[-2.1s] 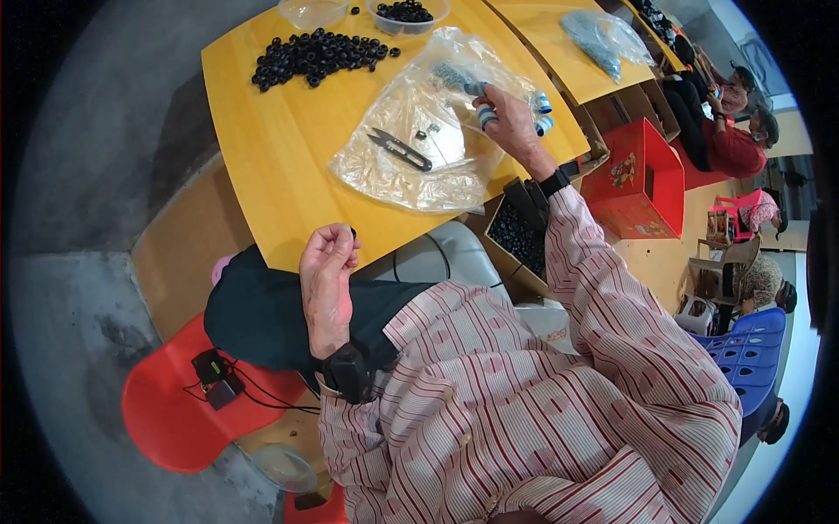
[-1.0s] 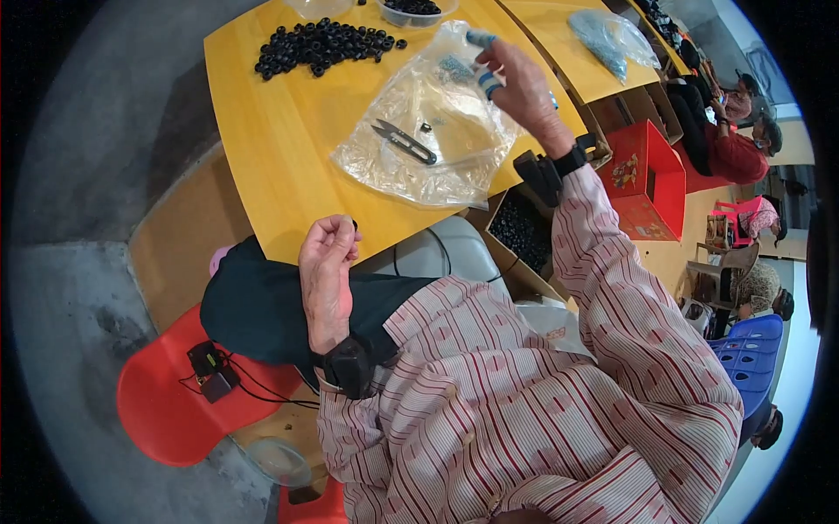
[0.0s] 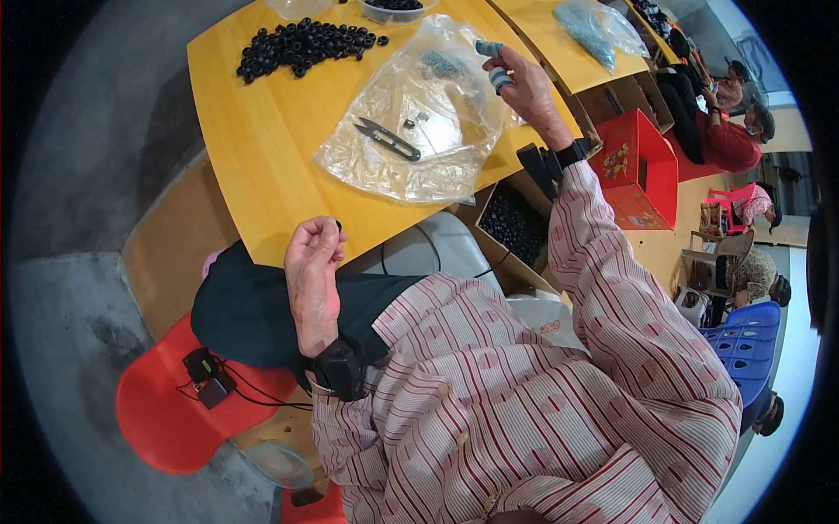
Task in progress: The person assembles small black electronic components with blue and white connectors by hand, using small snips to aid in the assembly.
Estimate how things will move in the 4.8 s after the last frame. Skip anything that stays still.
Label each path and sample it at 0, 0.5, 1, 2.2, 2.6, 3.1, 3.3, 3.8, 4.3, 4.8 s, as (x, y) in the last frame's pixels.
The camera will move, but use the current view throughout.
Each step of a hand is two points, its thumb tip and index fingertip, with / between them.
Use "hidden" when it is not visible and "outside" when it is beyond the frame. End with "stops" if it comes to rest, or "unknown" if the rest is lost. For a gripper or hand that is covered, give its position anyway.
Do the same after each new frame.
small black plastic cap: (409, 124) (409, 124) (409, 124) (409, 124) (409, 124) (409, 124) (409, 124) (373, 163) (330, 217) (333, 222)
left hand: (329, 224)/(331, 223) (328, 224)/(332, 216) (320, 226)/(326, 217) (326, 238)/(332, 214) (321, 233)/(337, 215) (314, 234)/(328, 223) (320, 233)/(331, 222) stops
right hand: (497, 79)/(492, 64) (479, 100)/(469, 88) (479, 100)/(477, 84) (351, 232)/(318, 207) (370, 213)/(348, 185) (442, 115)/(430, 98) (436, 116)/(421, 100) (428, 124)/(404, 106) (343, 209)/(323, 189) (344, 215)/(323, 192)

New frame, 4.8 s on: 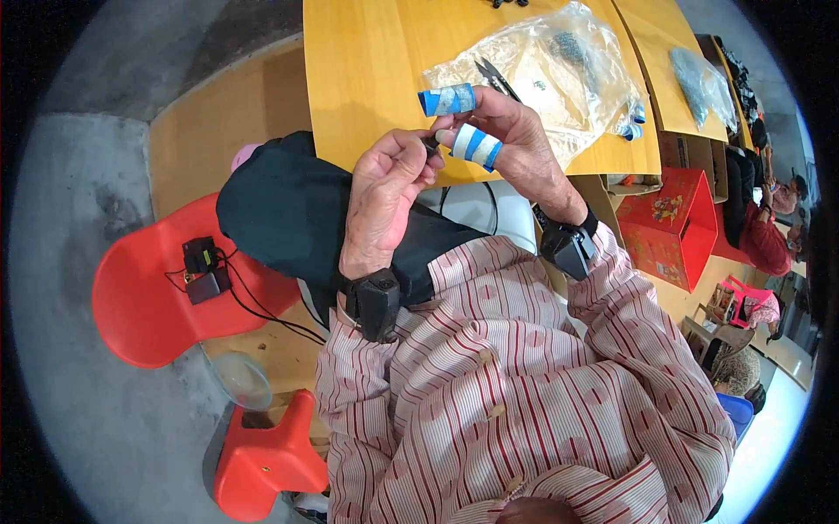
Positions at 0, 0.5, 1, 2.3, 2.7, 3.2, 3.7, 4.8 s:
black plastic ring housing: (429, 147) (431, 146) (438, 160) (444, 165) (448, 168) (443, 167) (429, 165) (438, 166)
small black plastic cap: (434, 141) (436, 144) (448, 159) (452, 171) (454, 172) (447, 173) hidden hidden
left hand: (416, 141)/(429, 143) (420, 145)/(430, 141) (438, 169)/(436, 144) (439, 170)/(442, 147) (439, 163)/(444, 137) (437, 163)/(436, 144) (420, 167)/(419, 150) (437, 169)/(440, 152)
right hand: (450, 140)/(435, 108) (450, 145)/(440, 110) (462, 165)/(454, 120) (453, 189)/(456, 145) (447, 190)/(458, 133) (455, 184)/(466, 147) (441, 188)/(449, 138) (438, 192)/(450, 146)

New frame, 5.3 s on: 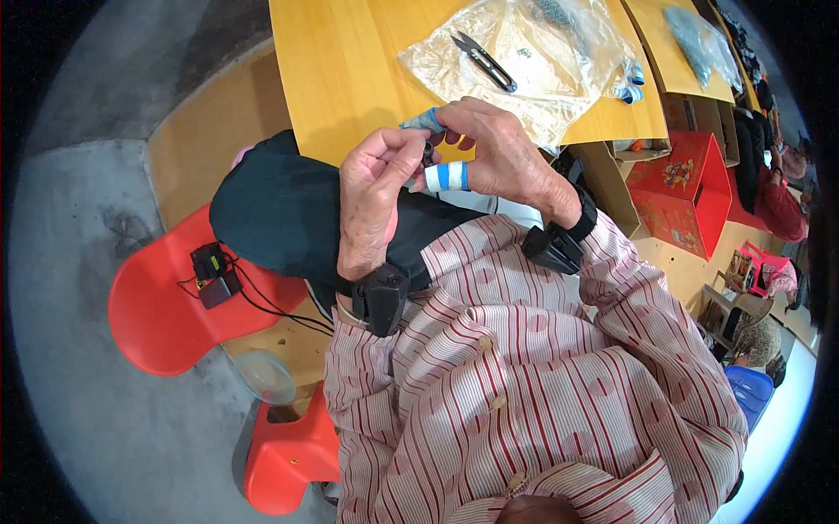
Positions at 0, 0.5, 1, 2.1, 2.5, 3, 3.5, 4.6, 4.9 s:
black plastic ring housing: (427, 153) (425, 150) (427, 151) (434, 152) (437, 157) (441, 159) hidden (447, 155) (448, 158)
left hand: (416, 139)/(426, 137) (414, 141)/(395, 115) (415, 143)/(394, 111) (429, 150)/(421, 120) (432, 155)/(425, 124) (433, 159)/(429, 129) (432, 155)/(430, 131) (476, 203)/(446, 124) (473, 200)/(445, 130)
right hand: (425, 178)/(434, 130) (422, 179)/(426, 133) (425, 175)/(423, 137) (431, 178)/(440, 150) (431, 185)/(447, 152) (431, 184)/(440, 148) (432, 177)/(431, 143) (445, 179)/(458, 146) (441, 183)/(456, 152)

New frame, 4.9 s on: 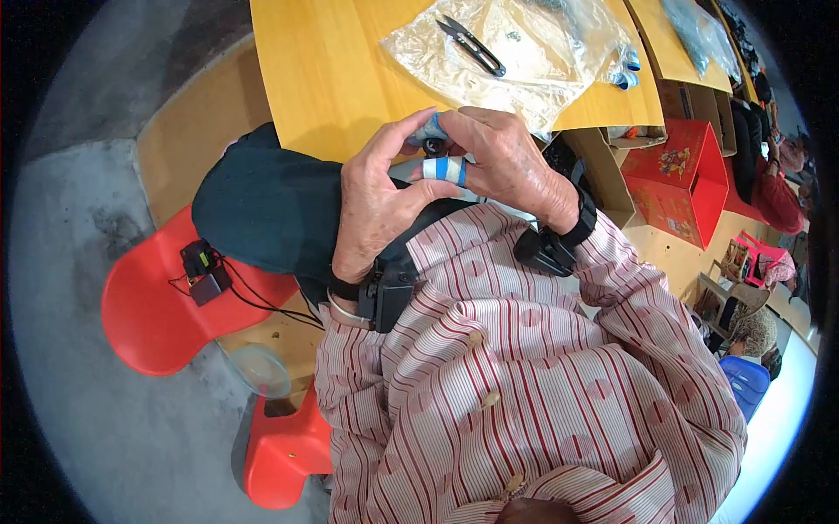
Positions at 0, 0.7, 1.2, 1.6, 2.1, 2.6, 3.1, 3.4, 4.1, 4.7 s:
black plastic ring housing: (434, 145) (439, 154) (439, 154) (437, 157) (433, 159) (433, 161) (432, 158) (432, 161) (435, 162) (438, 169)
left hand: (461, 190)/(431, 116) (468, 198)/(432, 123) (466, 197)/(434, 124) (463, 195)/(431, 126) (457, 198)/(428, 129) (463, 201)/(429, 127) (462, 199)/(430, 127) (458, 197)/(426, 131) (464, 204)/(428, 130) (461, 205)/(429, 137)
right hand: (428, 172)/(443, 139) (442, 177)/(447, 142) (441, 178)/(446, 145) (437, 181)/(447, 146) (433, 185)/(441, 150) (434, 193)/(438, 150) (431, 190)/(435, 146) (431, 188)/(435, 151) (436, 190)/(438, 149) (434, 198)/(445, 162)

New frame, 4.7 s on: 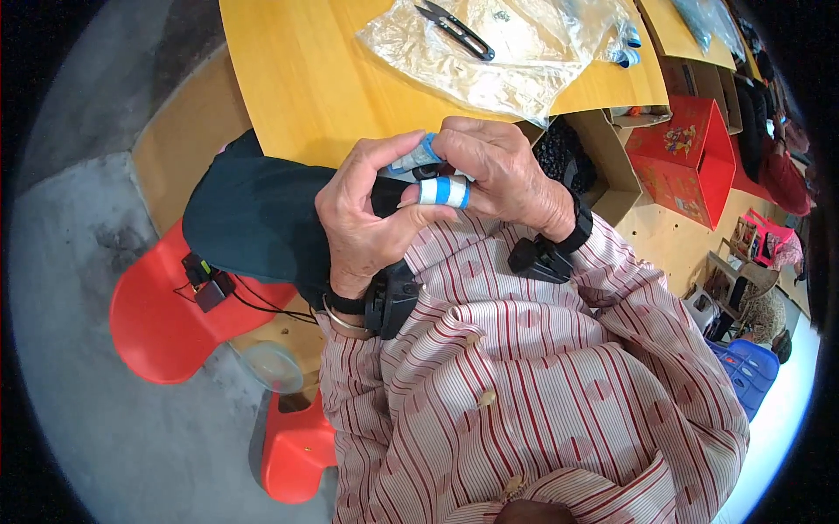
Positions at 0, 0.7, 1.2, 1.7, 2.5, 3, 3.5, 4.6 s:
black plastic ring housing: hidden hidden hidden hidden hidden (353, 33) (365, 74) (351, 73)
left hand: (454, 208)/(413, 137) (442, 180)/(435, 142) (430, 167)/(429, 132) (401, 71)/(398, 51) (343, 42)/(353, 46) (325, 45)/(341, 48) (347, 67)/(351, 62) (338, 63)/(342, 64)
right hand: (424, 203)/(433, 163) (623, 135)/(626, 122) (644, 144)/(653, 130) outside outside (378, 41)/(343, 1) (434, 67)/(412, 32) (570, 4)/outside

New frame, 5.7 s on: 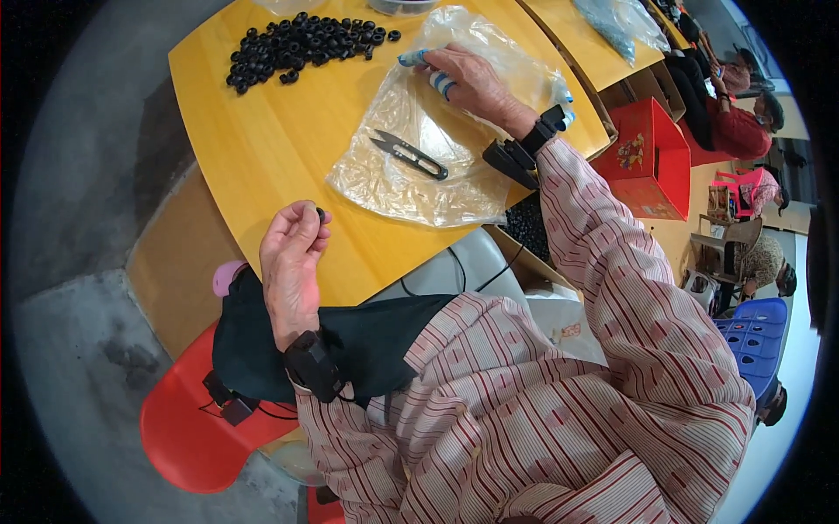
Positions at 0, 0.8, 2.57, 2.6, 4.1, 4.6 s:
black plastic ring housing: (320, 215) (296, 219) hidden hidden (291, 207) (287, 211)
small black plastic cap: hidden hidden hidden hidden (280, 127) (300, 214)
left hand: (307, 210)/(311, 205) (280, 232)/(302, 205) (348, 232)/(332, 216) (346, 230)/(331, 215) (304, 206)/(294, 198) (293, 213)/(280, 206)
right hand: (444, 78)/(421, 62) (404, 125)/(384, 101) (380, 219)/(346, 209) (376, 220)/(344, 207) (294, 124)/(262, 101) (313, 215)/(283, 178)

